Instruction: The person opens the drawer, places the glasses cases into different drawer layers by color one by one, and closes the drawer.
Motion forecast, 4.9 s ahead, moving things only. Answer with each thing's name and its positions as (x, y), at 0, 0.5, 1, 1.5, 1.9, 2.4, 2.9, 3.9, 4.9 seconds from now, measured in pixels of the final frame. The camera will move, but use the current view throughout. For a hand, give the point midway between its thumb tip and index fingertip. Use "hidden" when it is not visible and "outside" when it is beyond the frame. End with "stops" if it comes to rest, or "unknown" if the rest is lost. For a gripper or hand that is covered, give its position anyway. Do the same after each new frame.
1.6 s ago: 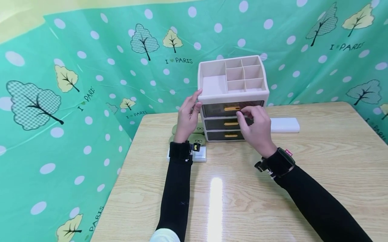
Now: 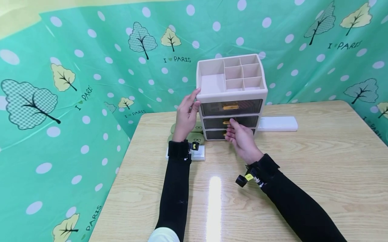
translucent gray drawer with gold handle: (227, 122) (226, 122) (228, 124) (230, 126) (230, 128) (230, 130) (231, 132) (232, 134) (234, 138)
right hand: (228, 122) (227, 122) (228, 124) (228, 128) (229, 132) (229, 138) (229, 142) (229, 149) (231, 155)

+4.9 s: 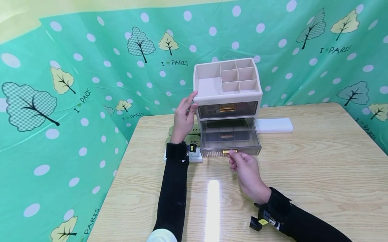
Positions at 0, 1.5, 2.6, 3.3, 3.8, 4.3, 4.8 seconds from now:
right hand: (227, 156) (229, 161) (258, 171) (258, 136) (262, 127) (265, 126) (270, 133)

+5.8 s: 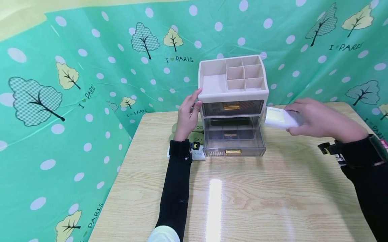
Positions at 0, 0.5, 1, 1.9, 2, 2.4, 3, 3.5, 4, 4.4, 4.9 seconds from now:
rounded white glasses case: (287, 120) (283, 117) (259, 124) (227, 132) (228, 132) (228, 132) (230, 140) (231, 140) (231, 133) (231, 131) (231, 129)
right hand: (285, 121) (280, 121) (258, 125) (225, 133) (225, 133) (226, 139) (231, 146) (234, 145) (232, 139) (233, 135) (235, 136)

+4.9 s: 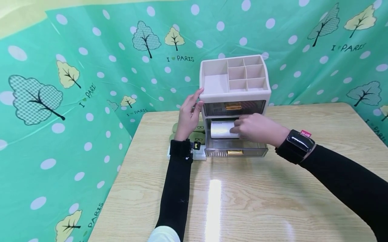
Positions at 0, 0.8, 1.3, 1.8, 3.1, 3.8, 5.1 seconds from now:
left hand: (200, 94) (200, 94) (200, 94) (200, 94) (198, 94) (193, 126) (186, 155)
right hand: (236, 136) (236, 131) (239, 128) (239, 130) (250, 95) (251, 95) (262, 93)

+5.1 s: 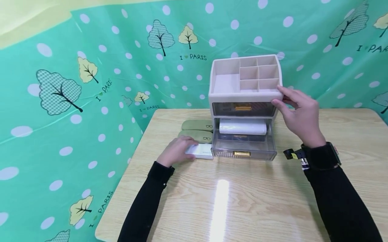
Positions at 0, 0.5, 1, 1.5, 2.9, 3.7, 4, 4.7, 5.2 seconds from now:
rectangular white glasses case: (195, 151) (196, 152) (196, 154) (184, 140) (246, 129) (254, 135) (253, 140) (251, 142) (251, 143)
left hand: (194, 153) (195, 155) (196, 157) (182, 145) (236, 132) (244, 138) (243, 142) (242, 144) (245, 145)

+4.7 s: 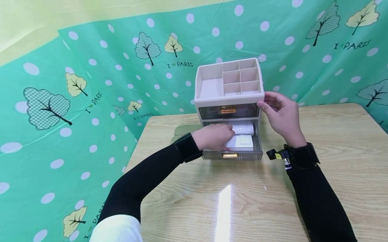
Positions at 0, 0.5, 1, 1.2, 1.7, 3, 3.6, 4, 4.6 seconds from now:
translucent gray drawer with gold handle: (231, 149) (231, 149) (231, 149) (231, 149) (231, 143) (230, 140) (230, 135) (230, 131) (231, 125)
left hand: (229, 145) (232, 146) (229, 153) (231, 158) (233, 160) (232, 148) (232, 138) (231, 132) (230, 125)

